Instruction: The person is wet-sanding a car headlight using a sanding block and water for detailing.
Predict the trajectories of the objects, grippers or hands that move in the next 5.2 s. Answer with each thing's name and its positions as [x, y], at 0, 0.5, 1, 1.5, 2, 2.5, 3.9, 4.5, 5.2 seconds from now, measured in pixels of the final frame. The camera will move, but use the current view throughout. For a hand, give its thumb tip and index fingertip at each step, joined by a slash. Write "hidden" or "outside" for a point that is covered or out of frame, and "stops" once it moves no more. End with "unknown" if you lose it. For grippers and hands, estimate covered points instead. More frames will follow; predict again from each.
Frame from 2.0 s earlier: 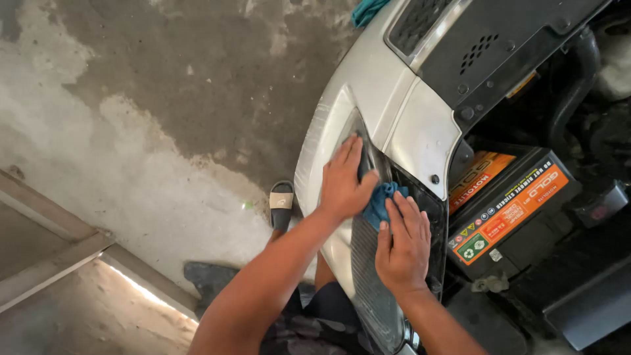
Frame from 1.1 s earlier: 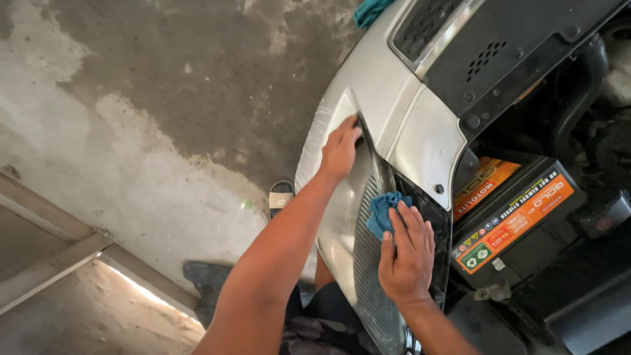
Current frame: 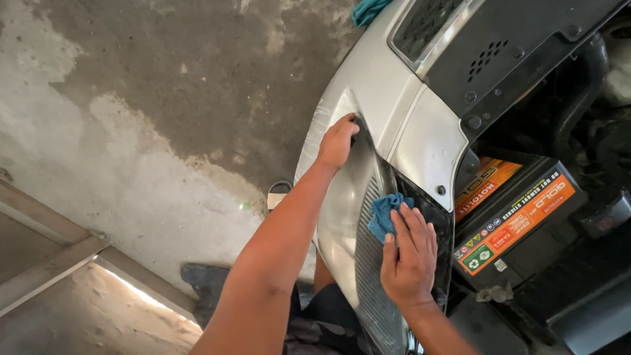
dark grey sanding block: [353, 129] [355, 125] [346, 150] [341, 172] [316, 222] [306, 253] [351, 161] [356, 154] [362, 176]
small blue cloth: [388, 216] [387, 216] [387, 215] [387, 214] [369, 122] [364, 247] [380, 242] [383, 235] [401, 225]
left hand: [353, 127]/[355, 114] [354, 117]/[357, 109] [346, 144]/[345, 133] [341, 174]/[337, 153] [317, 228]/[321, 208] [291, 250]/[308, 237] [358, 171]/[348, 149] [376, 169]/[350, 141] [402, 208]/[359, 167]
right hand: [389, 236]/[394, 214] [389, 237]/[393, 214] [387, 236]/[393, 213] [387, 235]/[392, 211] [346, 136]/[350, 125] [325, 263]/[326, 245] [386, 259]/[385, 239] [387, 254]/[386, 234] [387, 252]/[387, 230]

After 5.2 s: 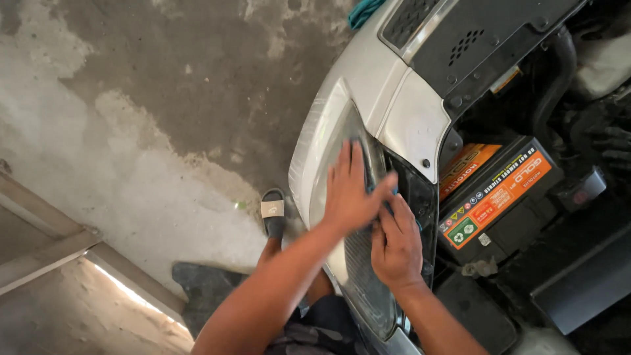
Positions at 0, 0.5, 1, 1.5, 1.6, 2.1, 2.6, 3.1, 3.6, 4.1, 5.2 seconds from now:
dark grey sanding block: [355, 150] [354, 124] [354, 115] [354, 109] [354, 121] [354, 124] [344, 188] [337, 200] [333, 213] [336, 204] [331, 246]
small blue cloth: [391, 194] [372, 205] [373, 207] [372, 204] [372, 207] [374, 201] [376, 203] [372, 207] stops
left hand: [393, 179]/[353, 143] [392, 138]/[349, 115] [396, 120]/[350, 106] [393, 113]/[346, 100] [393, 137]/[347, 115] [396, 145]/[348, 115] [379, 226]/[343, 179] [376, 241]/[339, 193] [368, 248]/[331, 198] [365, 246]/[335, 196] [357, 274]/[325, 226]

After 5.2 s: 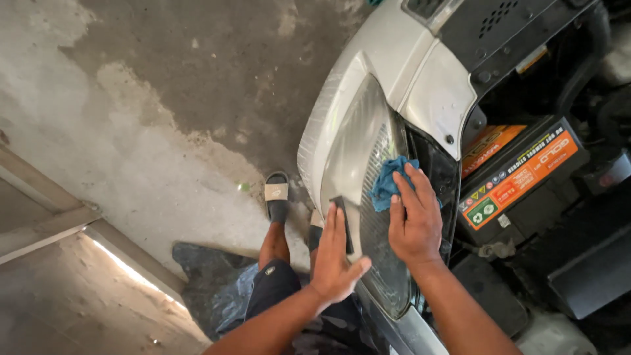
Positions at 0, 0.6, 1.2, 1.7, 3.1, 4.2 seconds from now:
dark grey sanding block: [342, 222] [339, 225] [330, 207] [329, 213] [354, 204] [373, 148]
left hand: [368, 251]/[336, 202] [364, 260]/[333, 215] [359, 225]/[326, 189] [356, 233]/[327, 199] [386, 253]/[351, 198] [400, 184]/[370, 134]

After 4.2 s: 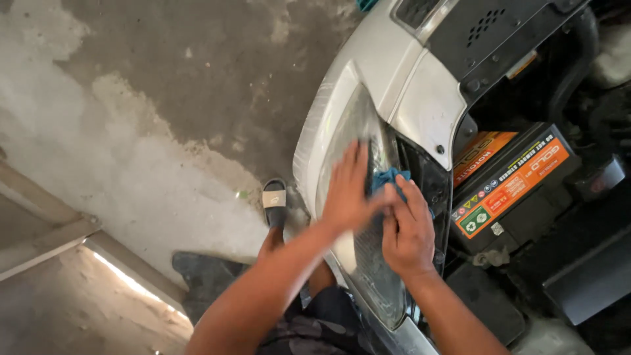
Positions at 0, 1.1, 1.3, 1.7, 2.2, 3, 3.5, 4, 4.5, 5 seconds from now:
dark grey sanding block: [365, 158] [356, 112] [339, 165] [330, 210] [306, 288] [318, 207] [348, 257] [357, 281] [353, 284] [352, 259]
small blue cloth: [388, 183] [384, 196] [382, 189] [373, 92] [368, 139] [360, 224] [394, 251] [395, 247] [399, 243] [399, 241]
left hand: [393, 194]/[361, 144] [377, 117]/[351, 100] [359, 188]/[337, 153] [336, 224]/[326, 198] [293, 291]/[309, 274] [318, 220]/[316, 194] [381, 297]/[353, 252] [392, 328]/[361, 282] [394, 326]/[356, 279] [397, 303]/[357, 254]
right hand: [388, 209]/[388, 186] [389, 211]/[387, 189] [382, 201]/[383, 178] [341, 121]/[348, 90] [334, 201]/[334, 195] [372, 249]/[364, 222] [398, 272]/[397, 251] [400, 265]/[399, 245] [403, 263]/[404, 244] [404, 263]/[405, 243]

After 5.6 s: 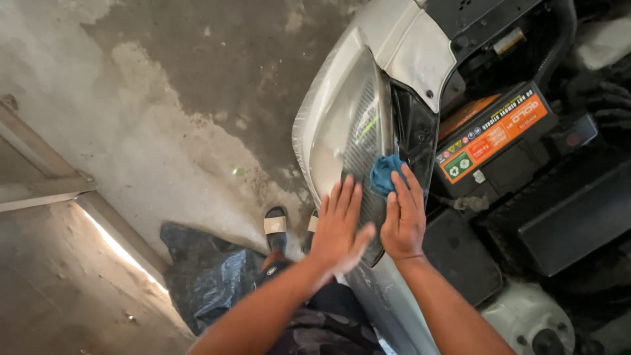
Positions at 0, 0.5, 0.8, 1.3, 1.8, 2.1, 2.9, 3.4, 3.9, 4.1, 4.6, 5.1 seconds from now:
dark grey sanding block: [349, 189] [356, 191] [367, 107] [366, 104] [365, 100] [357, 190] [362, 78] [370, 76] [375, 76] [356, 152] [340, 145] [338, 129]
left hand: [377, 230]/[356, 184] [375, 233]/[361, 191] [382, 136]/[370, 101] [387, 130]/[371, 98] [391, 131]/[369, 97] [384, 240]/[362, 189] [394, 99]/[366, 72] [397, 115]/[376, 76] [402, 112]/[379, 73] [377, 202]/[362, 153] [362, 187]/[343, 143] [362, 163]/[343, 120]

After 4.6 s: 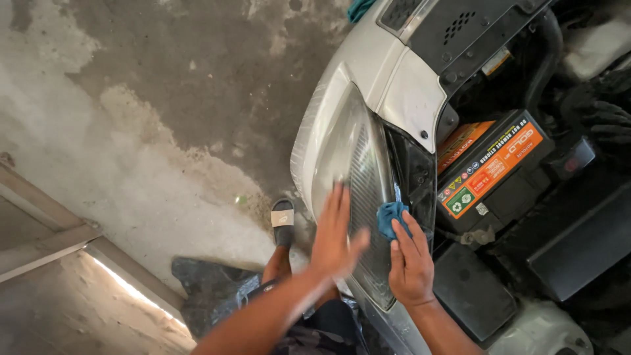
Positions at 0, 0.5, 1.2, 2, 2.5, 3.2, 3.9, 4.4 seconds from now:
dark grey sanding block: [341, 195] [336, 178] [325, 209] [251, 269] [224, 254] [145, 137] outside outside
small blue cloth: [392, 220] [392, 221] [363, 182] [356, 245] [357, 203] [181, 149] outside outside
left hand: [368, 236]/[343, 193] [365, 212]/[340, 169] [334, 229]/[325, 201] [248, 283]/[261, 257] [212, 265]/[228, 236] [120, 140]/[154, 102] outside outside
right hand: [395, 241]/[393, 223] [395, 242]/[394, 224] [360, 203]/[357, 181] [331, 263]/[330, 249] [330, 216]/[325, 206] [185, 120]/[192, 104] outside outside

